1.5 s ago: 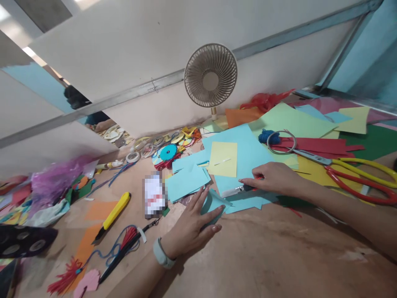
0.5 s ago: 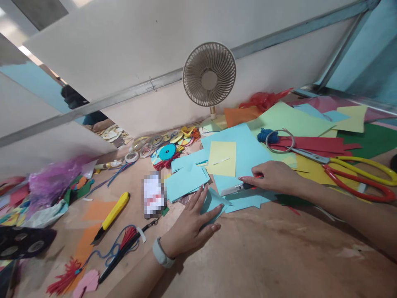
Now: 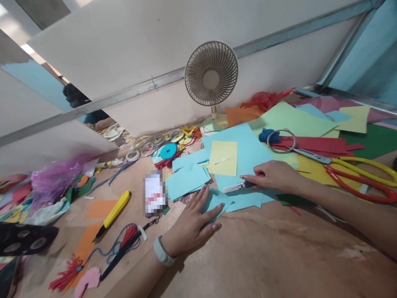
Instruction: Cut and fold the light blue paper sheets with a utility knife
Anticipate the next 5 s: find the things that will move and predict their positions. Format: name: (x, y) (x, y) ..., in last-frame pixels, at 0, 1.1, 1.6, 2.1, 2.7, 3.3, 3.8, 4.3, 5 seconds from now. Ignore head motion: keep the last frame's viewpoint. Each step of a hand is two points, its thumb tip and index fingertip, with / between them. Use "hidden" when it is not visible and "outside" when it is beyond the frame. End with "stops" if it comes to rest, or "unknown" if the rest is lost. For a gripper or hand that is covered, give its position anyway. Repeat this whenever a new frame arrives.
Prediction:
orange and black utility knife: (239, 186) (242, 187) (247, 192) (245, 192) (244, 195) (246, 199) (243, 202) (238, 206) (237, 210)
right hand: (242, 176)/(264, 183) (242, 177)/(261, 183) (253, 197)/(258, 189) (254, 192)/(247, 185) (253, 196)/(246, 187) (254, 198)/(248, 191) (250, 202)/(245, 194) (247, 208)/(241, 200) (245, 211)/(238, 202)

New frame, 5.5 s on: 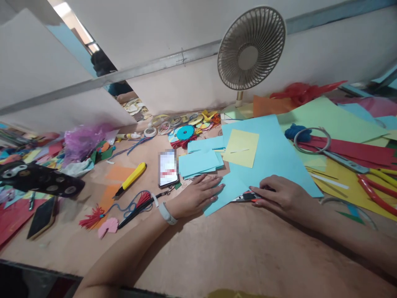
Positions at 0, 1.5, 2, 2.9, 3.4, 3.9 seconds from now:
orange and black utility knife: (249, 197) (249, 204) (244, 206) (240, 211) (278, 185) (296, 167)
right hand: (257, 200)/(250, 191) (252, 207)/(246, 202) (249, 212)/(242, 205) (242, 215)/(238, 210) (290, 191)/(274, 184) (288, 172)/(280, 167)

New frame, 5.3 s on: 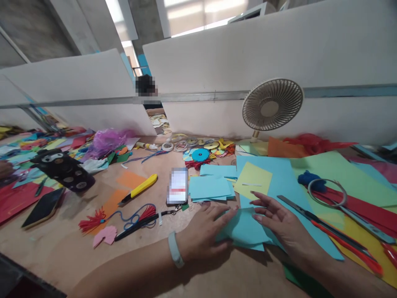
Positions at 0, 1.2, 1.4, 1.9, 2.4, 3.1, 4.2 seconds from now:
small light blue paper piece: (244, 228) (238, 227) (237, 226) (223, 198) (217, 186) (285, 210) (210, 184)
left hand: (233, 247)/(241, 210) (246, 266)/(240, 209) (245, 261)/(238, 207) (222, 212)/(228, 178) (219, 199)/(220, 176) (281, 214)/(268, 218) (216, 164)/(215, 160)
right hand: (255, 211)/(254, 194) (250, 211)/(250, 197) (247, 219)/(245, 192) (264, 216)/(255, 197) (291, 242)/(280, 233) (320, 217)/(305, 207) (274, 181)/(272, 173)

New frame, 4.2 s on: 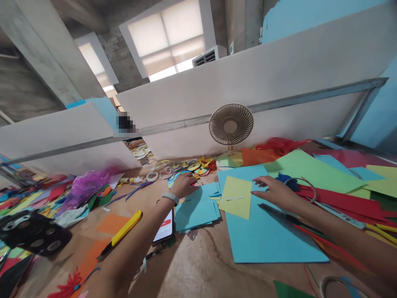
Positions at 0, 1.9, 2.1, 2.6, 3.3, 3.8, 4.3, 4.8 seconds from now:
orange and black utility knife: (294, 222) (294, 222) (294, 222) (294, 217) (342, 233) stops
yellow paper square: (236, 197) (264, 186) (293, 177) (286, 186) stops
large light blue paper sheet: (261, 216) (261, 216) (261, 216) (261, 216) (263, 213) (258, 210) (255, 210) (254, 228)
left hand: (199, 185)/(198, 181) outside/(261, 255) (261, 297)/(258, 251) (248, 264)/(247, 235) (243, 249)/(246, 239) (241, 243)/(244, 233) (244, 250)/(244, 234) (235, 243)/(232, 212)
right hand: (252, 191)/(250, 183) (276, 189)/(275, 187) (303, 180)/(304, 180) (285, 218)/(280, 198) (284, 237)/(278, 225) (277, 241)/(277, 249) (272, 242)/(283, 247) (289, 240)/(290, 242)

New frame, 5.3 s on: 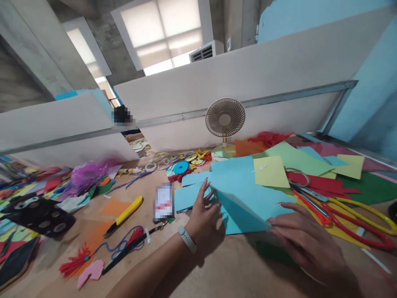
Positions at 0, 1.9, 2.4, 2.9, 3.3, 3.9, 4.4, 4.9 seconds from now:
large light blue paper sheet: (243, 201) (232, 239) (237, 226) (237, 227) (234, 230) stops
left hand: (219, 203)/(207, 178) (196, 271)/(200, 281) (197, 241)/(198, 253) (204, 237)/(205, 248) (204, 232)/(198, 213) (201, 232)/(204, 221) stops
right hand: (274, 230)/(271, 234) (291, 274)/(261, 225) (274, 265)/(259, 253) (260, 227)/(267, 232) (251, 219)/(247, 201) (250, 215)/(248, 206) (248, 215)/(248, 207) (246, 214)/(248, 209)

